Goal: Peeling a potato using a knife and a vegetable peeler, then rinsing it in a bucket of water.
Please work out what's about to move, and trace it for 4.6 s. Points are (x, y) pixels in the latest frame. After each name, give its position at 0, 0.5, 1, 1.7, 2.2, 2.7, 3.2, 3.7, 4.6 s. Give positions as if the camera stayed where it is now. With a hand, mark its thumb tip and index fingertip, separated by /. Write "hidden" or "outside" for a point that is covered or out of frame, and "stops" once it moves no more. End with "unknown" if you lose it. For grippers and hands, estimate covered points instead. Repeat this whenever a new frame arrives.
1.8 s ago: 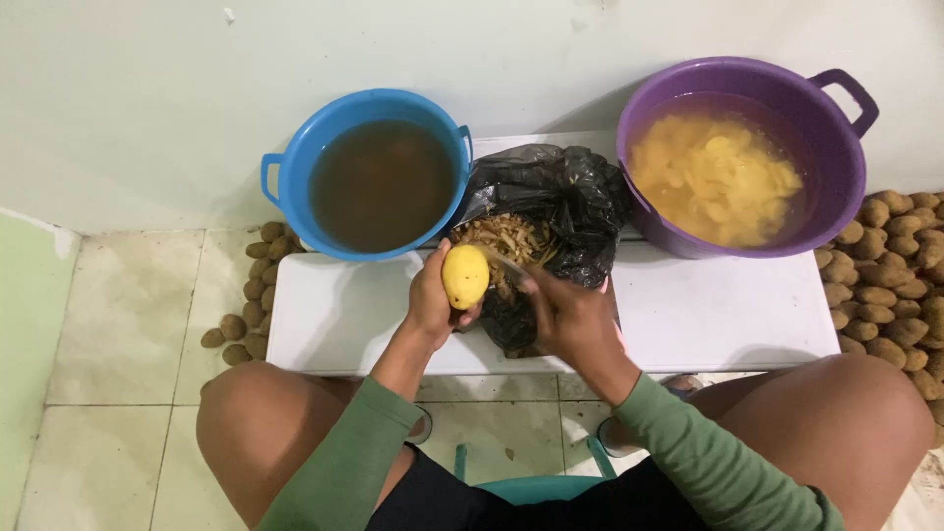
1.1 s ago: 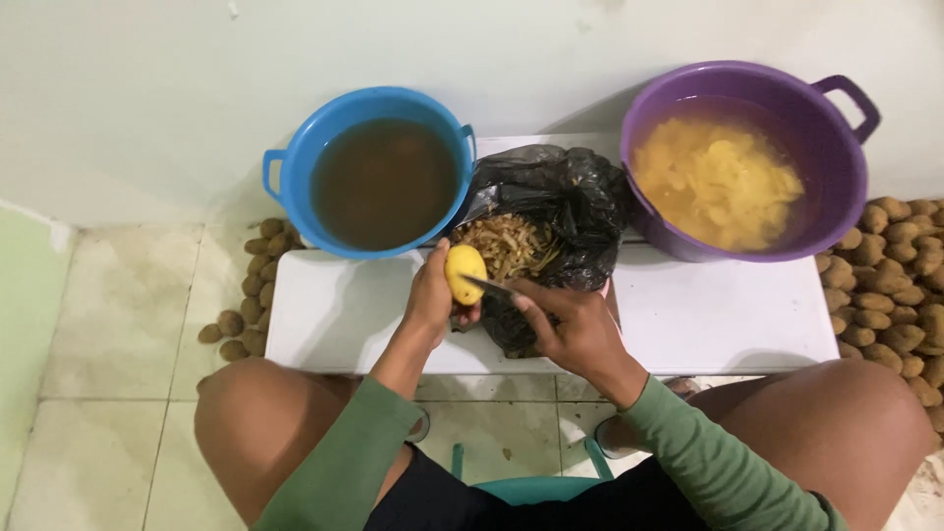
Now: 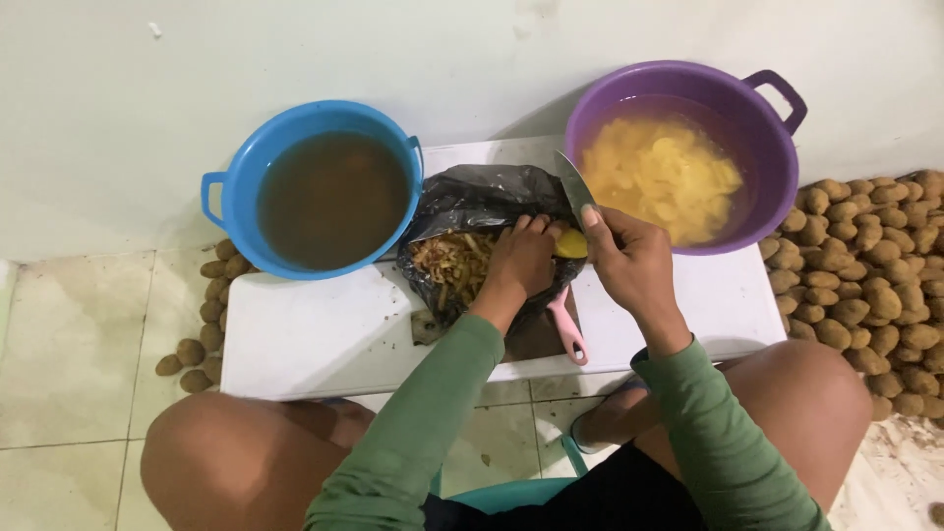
peeled yellow potato: (569, 243) (548, 231) (474, 252) (440, 272) (436, 269) (434, 269) (440, 266) (463, 278) (466, 277)
kitchen knife: (592, 214) (605, 209) (533, 252) (508, 279) (510, 274) (514, 277) (515, 283) (508, 278) (503, 283)
left hand: (554, 261)/(557, 233) (551, 258)/(544, 214) (469, 265)/(476, 219) (421, 248)/(449, 249) (425, 248)/(447, 246) (433, 252)/(438, 242) (435, 258)/(434, 238) (437, 260)/(466, 255) (436, 257)/(470, 273)
right hand: (591, 213)/(581, 247) (607, 207)/(594, 247) (539, 261)/(529, 247) (515, 290)/(501, 273) (520, 288)/(500, 267) (521, 292)/(509, 275) (507, 282)/(495, 276) (514, 286)/(503, 268) (509, 289)/(493, 271)

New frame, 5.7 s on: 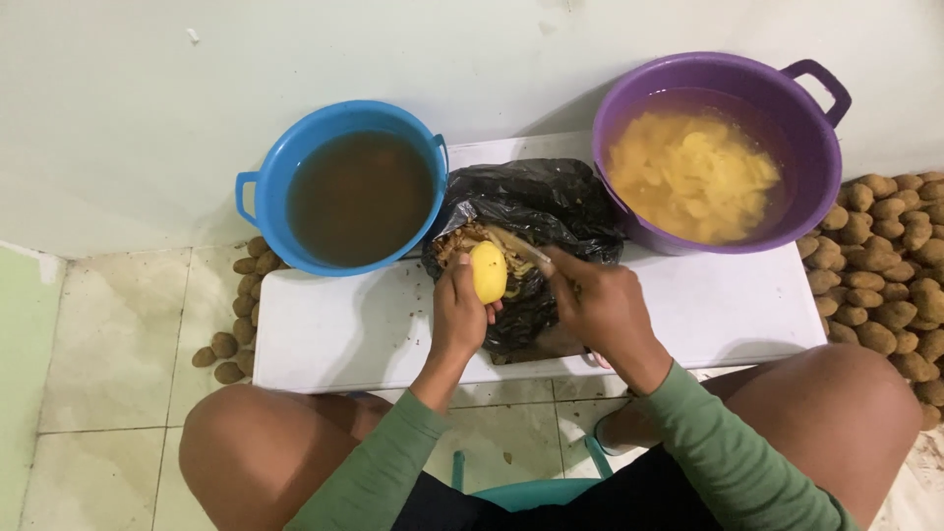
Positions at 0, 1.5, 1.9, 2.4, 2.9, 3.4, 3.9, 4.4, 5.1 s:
peeled yellow potato: (487, 271) (470, 263) (463, 259) (466, 259) (466, 257) (477, 265) (470, 267) (472, 273) (477, 269)
kitchen knife: (546, 264) (548, 281) (552, 285) (540, 283) (553, 281) (544, 271) (541, 261) (547, 257) (518, 286)
left hand: (463, 253)/(494, 266) (441, 250)/(461, 239) (435, 243)/(469, 255) (437, 246)/(458, 234) (436, 245)/(449, 230) (449, 252)/(464, 235) (456, 248)/(481, 248) (458, 248)/(484, 260) (449, 245)/(457, 245)
right hand: (548, 272)/(542, 256) (553, 292)/(551, 289) (540, 289)/(535, 279) (549, 293)/(545, 291) (545, 280)/(535, 262) (539, 282)/(528, 257) (552, 263)/(537, 234) (558, 266)/(544, 241) (535, 295)/(515, 276)

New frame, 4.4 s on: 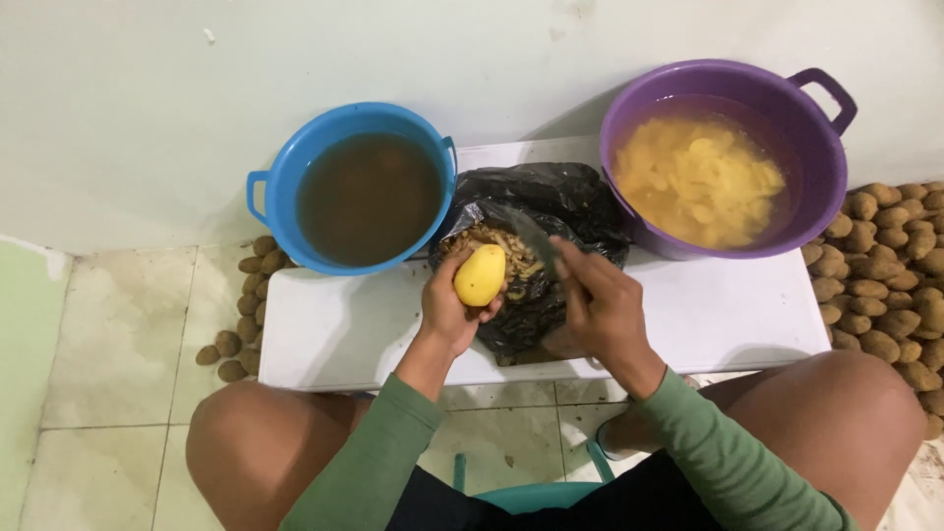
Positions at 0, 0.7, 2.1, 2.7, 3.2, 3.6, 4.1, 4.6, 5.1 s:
peeled yellow potato: (479, 274) (484, 270) (478, 262) (578, 259) (717, 149) (660, 191) (628, 191) stops
kitchen knife: (555, 260) (525, 288) (614, 269) (617, 284) (620, 297) stops
left hand: (466, 249)/(491, 262) (457, 246)/(464, 246) (505, 270)/(481, 229) (530, 296)/(511, 226) (503, 295)/(495, 252) (499, 299)/(494, 258) (492, 286)/(498, 265) (472, 276)/(476, 259) (314, 227)/(319, 212)
right hand: (566, 268)/(552, 244) (542, 297)/(523, 277) (613, 285)/(614, 262) (555, 278)/(572, 237) (693, 168)/(708, 132) (641, 211)/(638, 186) (694, 139)/(696, 131) (667, 170)/(671, 122) (478, 178)/(458, 158)

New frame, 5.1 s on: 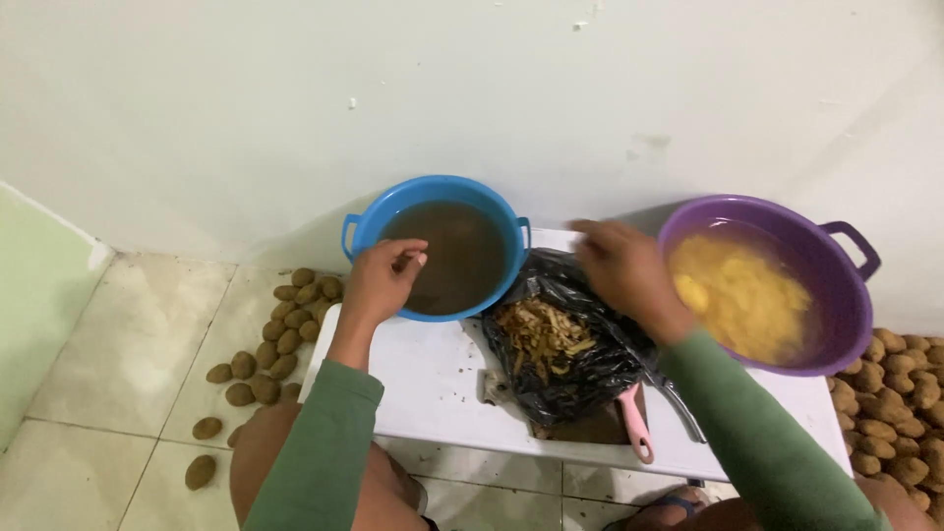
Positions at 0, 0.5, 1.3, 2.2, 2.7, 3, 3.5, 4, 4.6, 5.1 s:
left hand: (420, 259)/(426, 247) (411, 237)/(413, 223) (436, 273)/(430, 244) (441, 252)/(443, 271) (452, 287)/(455, 257) (451, 280)/(447, 283) (459, 282)/(450, 244) (448, 248)/(449, 248) (457, 271)/(448, 263) (464, 259)/(447, 246)
right hand: (579, 249)/(567, 229) (485, 250)/(488, 256) (452, 254)/(463, 265) (464, 268)/(472, 273) (482, 252)/(489, 262) (469, 274)/(459, 266) (474, 254)/(496, 257) (461, 278)/(455, 257) (471, 263)/(483, 271) (468, 272)/(466, 246)

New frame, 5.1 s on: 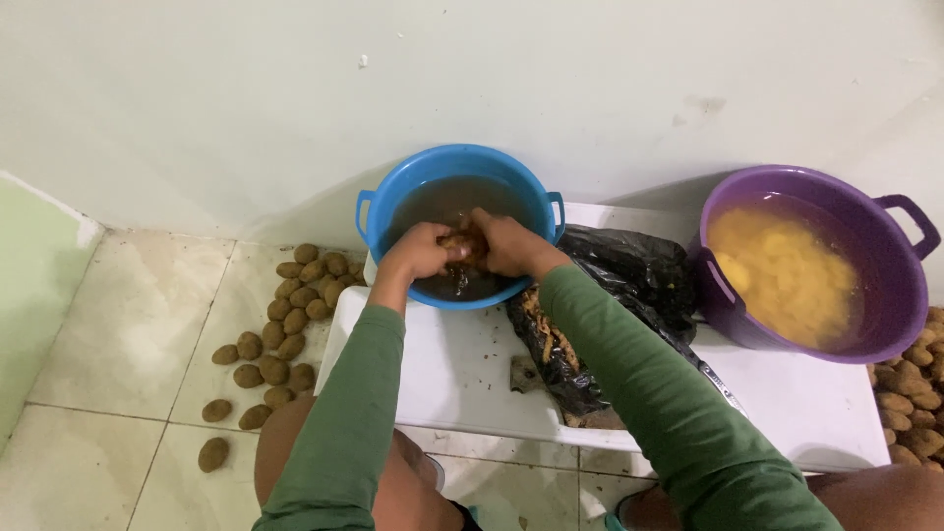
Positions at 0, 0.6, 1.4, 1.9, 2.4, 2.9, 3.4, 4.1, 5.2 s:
left hand: (471, 249)/(451, 234) (471, 266)/(457, 254) (454, 215)/(459, 226) (456, 247)/(453, 242) (456, 241)/(452, 233) (456, 259)/(452, 240) (487, 276)/(469, 247) (466, 255)/(459, 244) (458, 233)/(463, 240)
right hand: (475, 262)/(471, 234) (486, 267)/(503, 266) (460, 229)/(461, 222) (453, 251)/(458, 247) (473, 250)/(481, 252) (475, 240)/(485, 249) (469, 238)/(465, 226) (476, 235)/(482, 239) (478, 231)/(491, 244)

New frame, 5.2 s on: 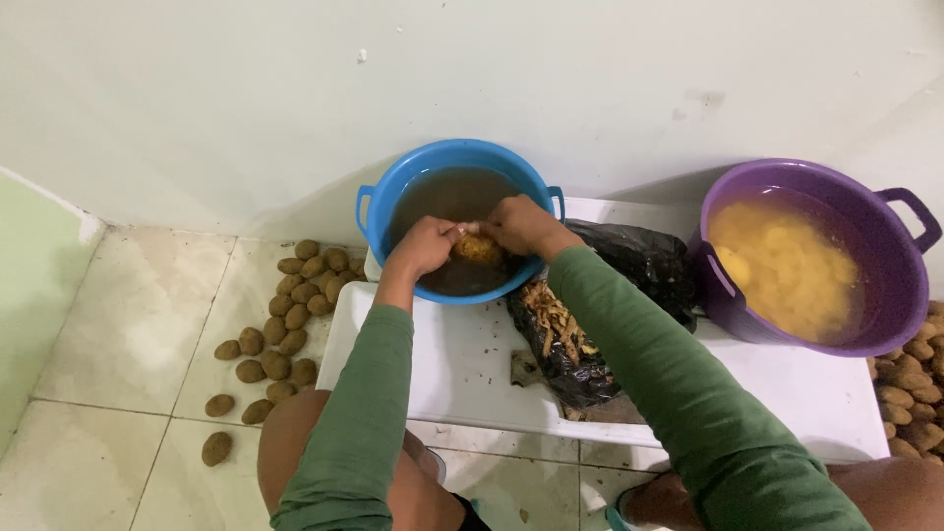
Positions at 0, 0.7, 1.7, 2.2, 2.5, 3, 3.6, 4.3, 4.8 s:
unpeeled brown potato: (476, 246) (472, 258) (467, 230) stops
left hand: (461, 227)/(466, 234) (455, 226)/(460, 220) (479, 258)/(466, 220) (457, 244)/(458, 213) (470, 253)/(465, 219) (467, 246)/(468, 208) (472, 253)/(463, 214) (468, 261)/(464, 225) (477, 248)/(465, 208)
right hand: (481, 225)/(494, 239) (483, 259)/(495, 266) (476, 228)/(474, 217) (460, 215)/(473, 221) (491, 208)/(486, 216) (480, 208)/(481, 216) (473, 206)/(472, 219) (475, 206)/(485, 234) (490, 206)/(488, 214)

